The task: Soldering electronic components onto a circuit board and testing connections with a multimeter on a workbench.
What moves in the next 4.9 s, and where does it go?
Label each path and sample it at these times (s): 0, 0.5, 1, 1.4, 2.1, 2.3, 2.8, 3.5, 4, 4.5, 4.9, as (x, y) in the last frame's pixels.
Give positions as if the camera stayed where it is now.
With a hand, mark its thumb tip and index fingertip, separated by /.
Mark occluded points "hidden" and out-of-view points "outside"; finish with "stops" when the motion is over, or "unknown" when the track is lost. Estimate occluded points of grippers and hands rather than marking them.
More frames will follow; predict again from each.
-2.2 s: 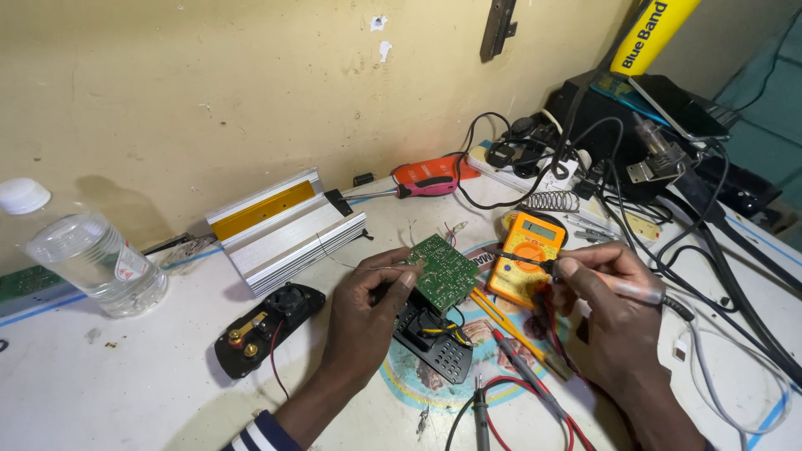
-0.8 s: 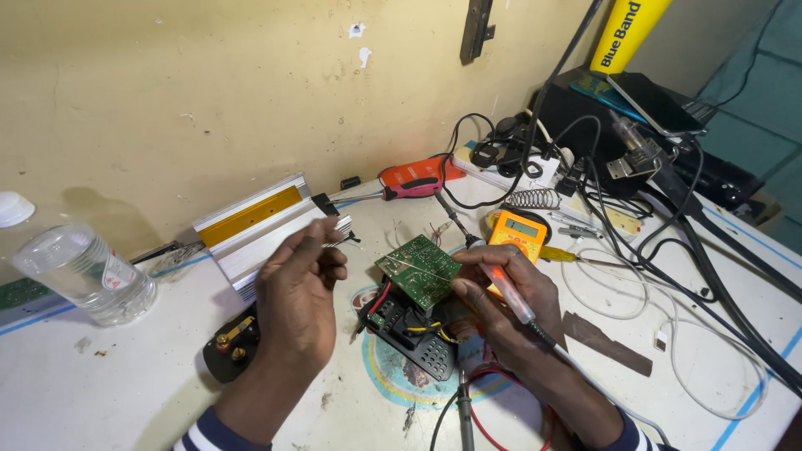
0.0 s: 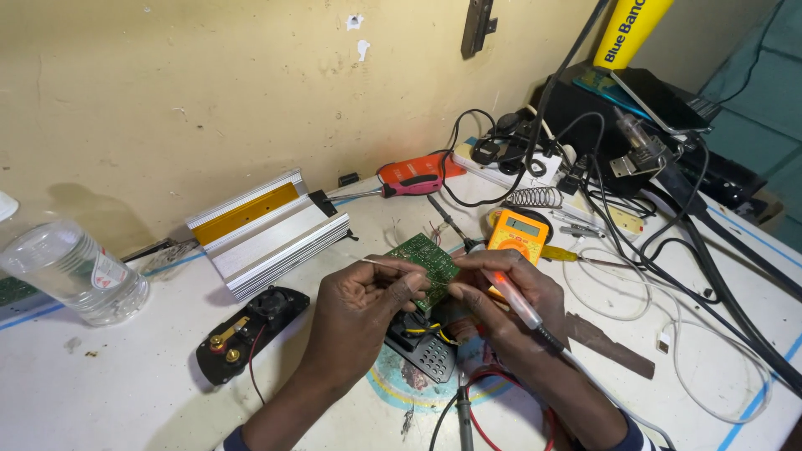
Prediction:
soldering iron: (496, 277) (543, 250) (537, 258) (537, 254) (529, 256) (529, 256) (528, 258) (540, 256) (536, 258) stops
solder wire: (386, 266) (371, 259) (358, 250) (357, 249) (362, 253) stops
left hand: (420, 278)/(425, 274) (388, 252)/(397, 251) (389, 253)/(401, 255) (393, 255)/(400, 256) (397, 257)/(403, 259) stops
right hand: (453, 287)/(459, 262) (532, 235)/(514, 233) (526, 239)/(528, 246) (520, 238)/(529, 249) (513, 242)/(519, 254) (512, 241)/(518, 255) (512, 245)/(517, 254) (526, 240)/(533, 249) (520, 241)/(526, 250) stops

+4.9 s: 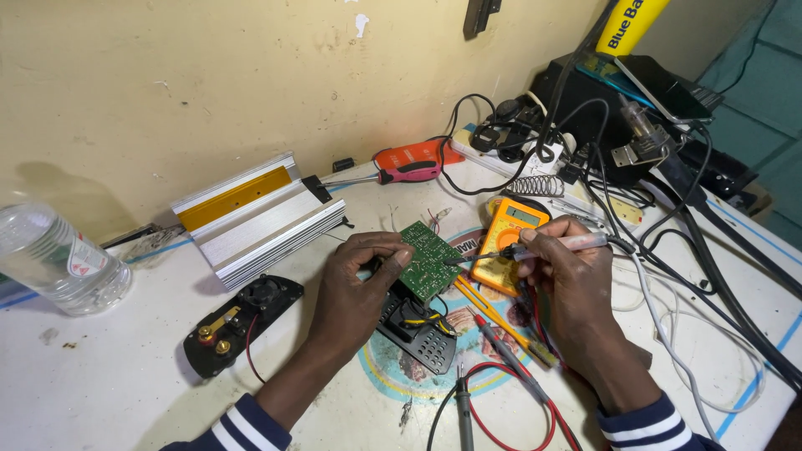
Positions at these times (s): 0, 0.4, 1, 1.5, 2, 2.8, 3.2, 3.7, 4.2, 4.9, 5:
soldering iron: (536, 248) (551, 243) (561, 246) (540, 252) (538, 253) (538, 256) stops
right hand: (522, 232)/(527, 239) (543, 222)/(544, 234) (552, 226)/(552, 237) (531, 232)/(536, 246) (527, 234)/(532, 247) (523, 239)/(529, 245) (522, 244)/(525, 246) (529, 247)/(527, 247) (537, 247)/(537, 249) stops

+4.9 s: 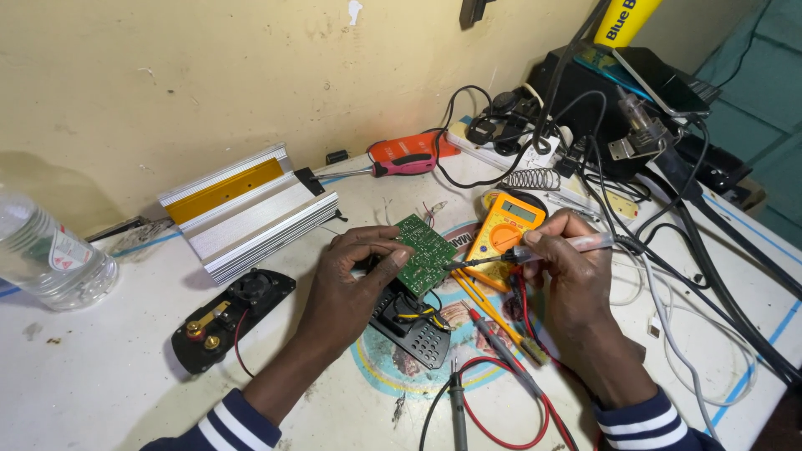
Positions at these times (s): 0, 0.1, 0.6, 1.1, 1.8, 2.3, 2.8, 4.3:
left hand: (400, 247)/(410, 249) (400, 248)/(410, 250) (403, 250)/(411, 251) (399, 245)/(406, 247) (398, 245)/(404, 248) (395, 247)/(395, 261) stops

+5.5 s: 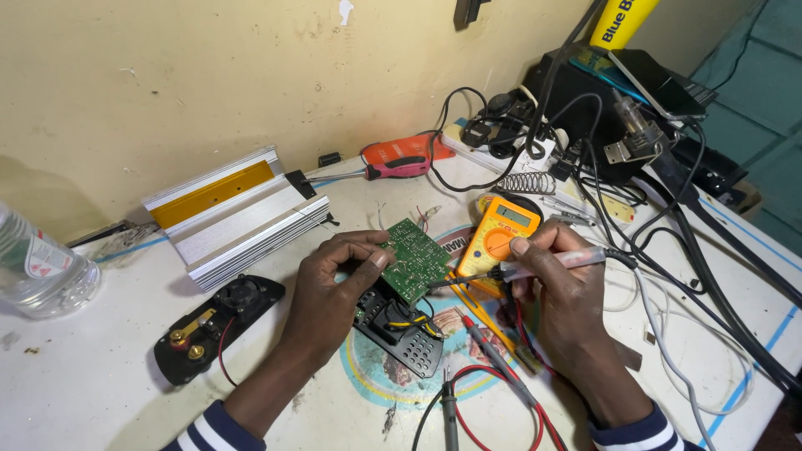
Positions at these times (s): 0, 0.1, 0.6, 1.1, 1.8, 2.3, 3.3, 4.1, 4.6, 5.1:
soldering iron: (531, 267) (531, 267) (556, 264) (526, 269) (522, 271) (521, 272) (552, 261) (645, 216) (602, 196) (592, 191)
left hand: (387, 253)/(387, 267) (388, 254)/(385, 268) (379, 250)/(385, 264) (375, 252)/(381, 267) (375, 249)/(381, 269) (375, 250)/(380, 269) (374, 252)/(378, 272) (371, 252)/(368, 271) stops
right hand: (516, 244)/(522, 260) (515, 243)/(521, 260) (547, 240)/(553, 258) (518, 247)/(523, 263) (510, 251)/(517, 271) (508, 249)/(515, 271) (549, 235)/(550, 252) (660, 177)/(641, 201) (607, 165)/(598, 189) (563, 183)/(578, 181)

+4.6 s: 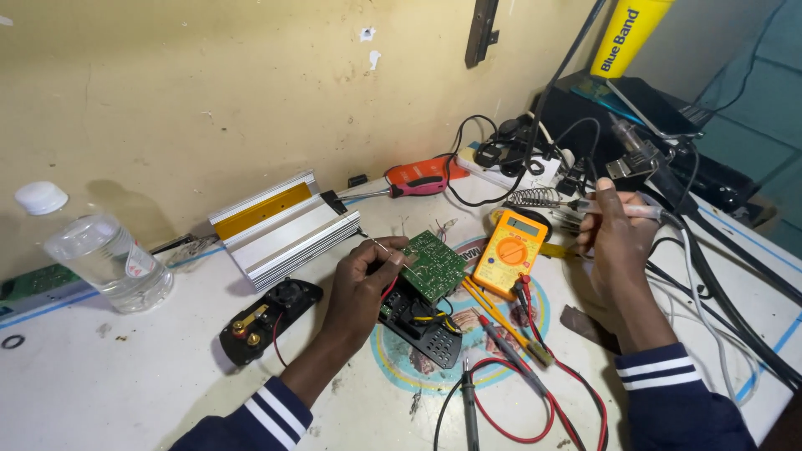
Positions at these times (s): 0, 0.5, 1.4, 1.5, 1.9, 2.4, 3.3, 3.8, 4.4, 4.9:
soldering iron: (601, 208) (592, 204) (611, 215) (661, 222) (555, 308) (536, 341) (524, 339) (531, 336) (533, 336) (539, 295)
left hand: (399, 258)/(396, 274) (399, 257)/(395, 271) (380, 253)/(392, 261) (384, 256)/(388, 266) (400, 267)/(404, 277) stops
right hand: (603, 181)/(597, 202) (565, 197)/(579, 195) (614, 202)/(593, 197) (684, 209)/(642, 205) (526, 299)/(529, 302) (507, 331)/(525, 323) (494, 333)/(509, 326) (503, 329)/(520, 320) (504, 325)/(517, 318) (524, 291)/(517, 283)

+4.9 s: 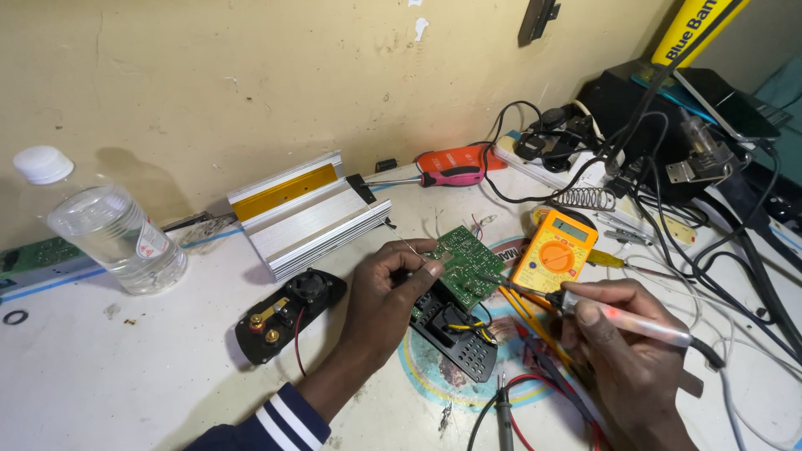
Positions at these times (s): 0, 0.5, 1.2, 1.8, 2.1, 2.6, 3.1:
soldering iron: (599, 312) (591, 336) (583, 342) (579, 348) (572, 353) (561, 365) (595, 311)
right hand: (582, 306)/(571, 294) (570, 326)/(572, 324) (558, 330)/(559, 325) (554, 337)/(558, 331) (546, 343)/(549, 328) (531, 341)/(528, 344) (566, 279)/(583, 307)

